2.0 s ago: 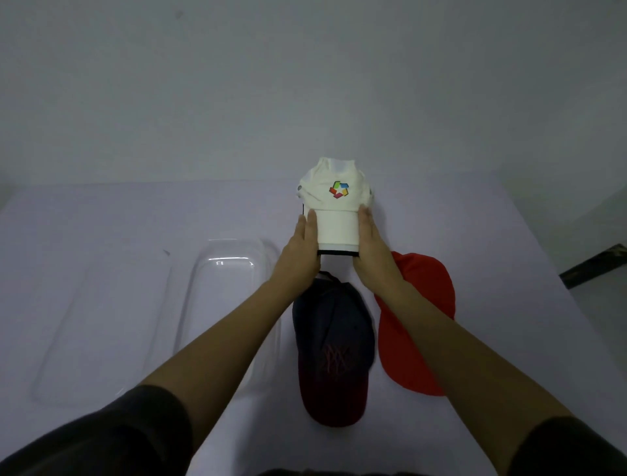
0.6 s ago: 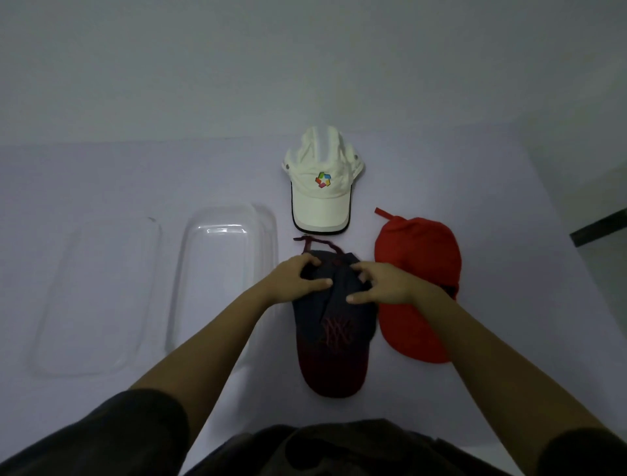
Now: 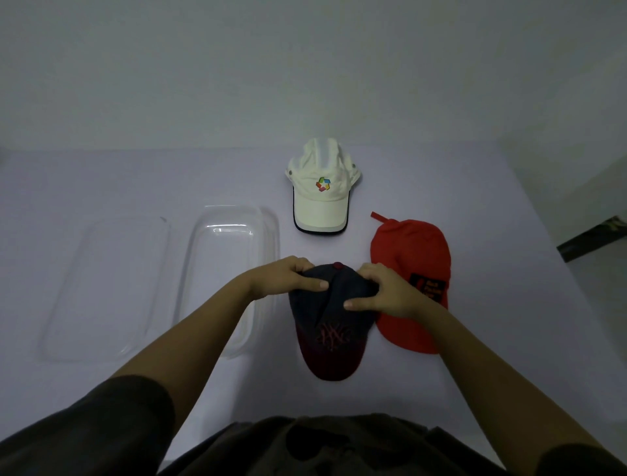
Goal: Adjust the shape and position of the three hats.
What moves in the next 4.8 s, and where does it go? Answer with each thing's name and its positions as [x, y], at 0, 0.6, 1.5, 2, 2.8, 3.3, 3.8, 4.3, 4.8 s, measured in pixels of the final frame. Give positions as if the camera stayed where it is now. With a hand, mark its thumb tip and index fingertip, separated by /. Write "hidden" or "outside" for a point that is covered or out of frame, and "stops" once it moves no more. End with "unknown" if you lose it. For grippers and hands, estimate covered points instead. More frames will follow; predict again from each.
navy cap with maroon brim: [332, 319] [330, 319] [313, 306] [322, 304] [322, 303] [324, 300] [330, 302] [323, 313] [324, 325]
left hand: [328, 285]/[327, 293] [325, 256]/[317, 278] [295, 234]/[298, 259] [305, 230]/[308, 256] [300, 227]/[302, 254] [307, 221]/[308, 249] [296, 247]/[291, 264] [283, 267]/[290, 273] [283, 254]/[290, 241]
right hand: [344, 307]/[344, 291] [354, 267]/[354, 288] [355, 273]/[350, 285] [359, 265]/[364, 252] [372, 256]/[365, 266] [367, 247]/[359, 263] [374, 237]/[366, 258] [364, 261]/[370, 280] [379, 244]/[373, 234]

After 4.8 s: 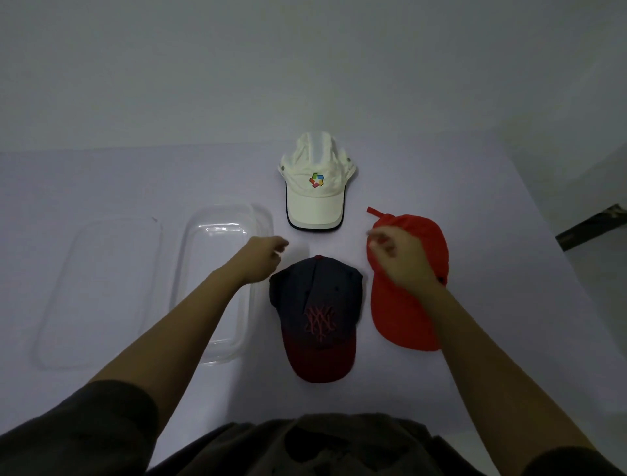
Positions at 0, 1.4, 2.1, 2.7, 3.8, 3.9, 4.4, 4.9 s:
red cap with black patch: [404, 289] [456, 282] [437, 288] [432, 289] [429, 293] [426, 292] [412, 296] [407, 302]
left hand: [277, 255]/[284, 241] [421, 269]/[418, 250] [403, 251]/[405, 256] [410, 236]/[403, 250] [413, 236]/[409, 247] [406, 236]/[401, 246] [374, 260]/[373, 260] [352, 192]/[360, 182]
right hand: [375, 243]/[369, 232] [456, 250]/[466, 263] [459, 251]/[444, 261] [461, 244]/[448, 270] [445, 236]/[437, 247] [451, 236]/[441, 245] [461, 260]/[456, 263] [438, 211]/[433, 205]

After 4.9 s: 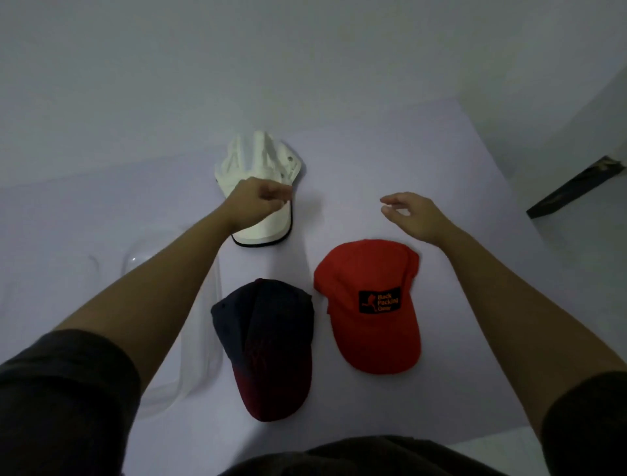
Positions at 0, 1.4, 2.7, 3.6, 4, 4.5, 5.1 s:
white cap with colorful star logo: [257, 175] [248, 209] [259, 190] [252, 202] [262, 194] [271, 199] [264, 210]
left hand: [276, 201]/[287, 186] [230, 186]/[231, 178] [218, 146]/[222, 142] [245, 120]/[241, 129] [219, 133]/[209, 155] [228, 194]/[236, 194] [223, 228]/[210, 220]
right hand: [379, 207]/[377, 198] [271, 202]/[268, 186] [290, 151]/[280, 178] [283, 173]/[268, 190] [293, 173]/[275, 187] [299, 184]/[280, 195] [285, 207]/[288, 200]

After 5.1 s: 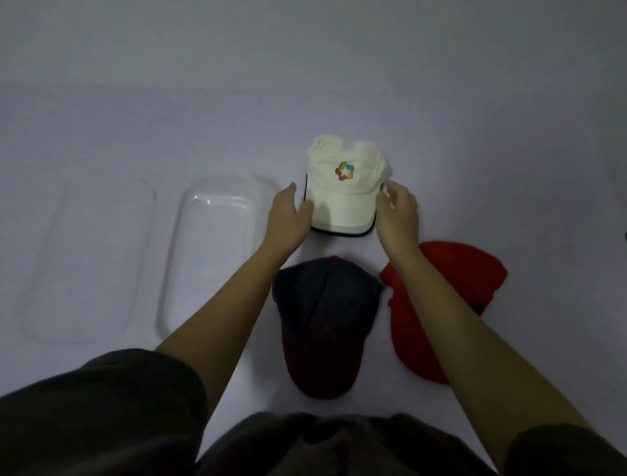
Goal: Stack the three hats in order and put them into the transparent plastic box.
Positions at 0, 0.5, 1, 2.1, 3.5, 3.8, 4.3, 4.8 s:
navy cap with maroon brim: [325, 325] [321, 330] [321, 353] [157, 294] [191, 293] stops
red cap with black patch: [431, 306] [431, 306] [431, 306] [431, 306] [434, 310] [439, 317] [427, 273] [161, 167]
left hand: [309, 200]/[292, 185] [305, 304]/[268, 279] [290, 302]/[295, 299] [125, 234]/[136, 231] [394, 259]/[380, 235] [466, 299]/[445, 272] [438, 236]/[443, 241] [110, 115]/[149, 111]
right hand: [382, 194]/[383, 185] [332, 338]/[375, 299] [344, 363]/[360, 312] [227, 340]/[242, 301] [408, 332]/[450, 325] [404, 342]/[480, 329] [379, 321]/[455, 289] [179, 308]/[250, 237]

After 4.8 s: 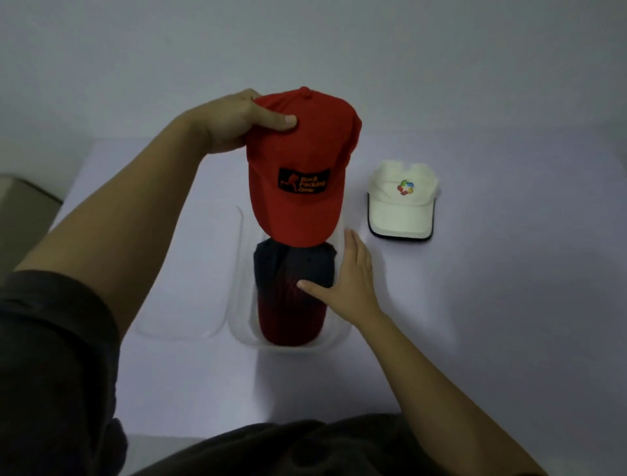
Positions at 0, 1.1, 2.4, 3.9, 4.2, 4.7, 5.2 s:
white cap with colorful star logo: [403, 200] [403, 200] [403, 200] [397, 215] [396, 219] [381, 172] [280, 147]
navy cap with maroon brim: [292, 292] [274, 286] [282, 286] [292, 290] stops
red cap with black patch: [301, 167] [302, 225] [295, 228] [322, 238] stops
left hand: [298, 125]/[304, 127] [283, 218]/[295, 223] [270, 244]/[264, 218] [382, 201]/[363, 166] [386, 211]/[379, 201] [358, 159]/[354, 158] [253, 141]/[252, 140]
right hand: [297, 282]/[347, 227] [272, 306]/[306, 240] [290, 263]/[310, 216] [402, 246]/[399, 248] [405, 249]/[402, 250] [417, 217]/[396, 219] [275, 272]/[292, 203]

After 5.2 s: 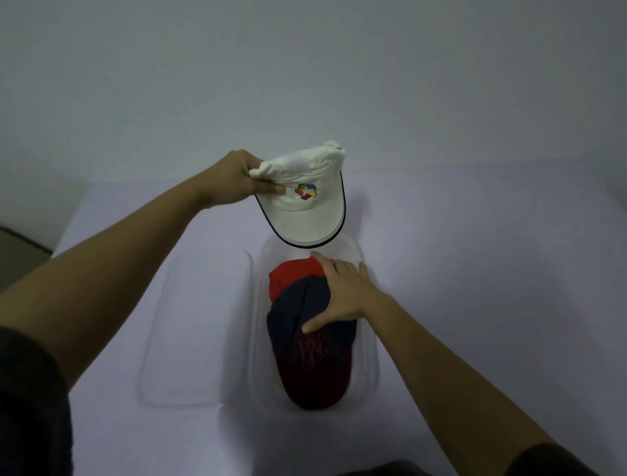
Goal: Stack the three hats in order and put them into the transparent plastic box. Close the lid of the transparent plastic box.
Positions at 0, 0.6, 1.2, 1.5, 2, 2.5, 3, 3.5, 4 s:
white cap with colorful star logo: [303, 197] [301, 209] [314, 250] [316, 255] [313, 247] [309, 244] [301, 249] stops
red cap with black patch: [295, 273] [303, 273] [299, 283] [299, 285] [305, 273] [309, 267] stops
transparent plastic lid: [196, 327] [196, 327] [196, 327] [196, 327] [196, 327] [196, 327] [199, 323] [169, 314] [304, 318]
left hand: [278, 194]/[277, 193] [281, 206]/[269, 210] [300, 251]/[286, 253] [294, 269]/[296, 273] [297, 241]/[288, 231] [286, 244]/[279, 235] [163, 332]/[133, 344] [122, 309]/[101, 294] [254, 320]/[239, 299]
right hand: [303, 328]/[313, 250] [311, 339]/[318, 262] [313, 360]/[312, 280] [313, 359]/[314, 279] [308, 289]/[334, 247] [324, 273]/[344, 246] [354, 316]/[363, 294] [359, 317]/[365, 296] [382, 297]/[362, 293]

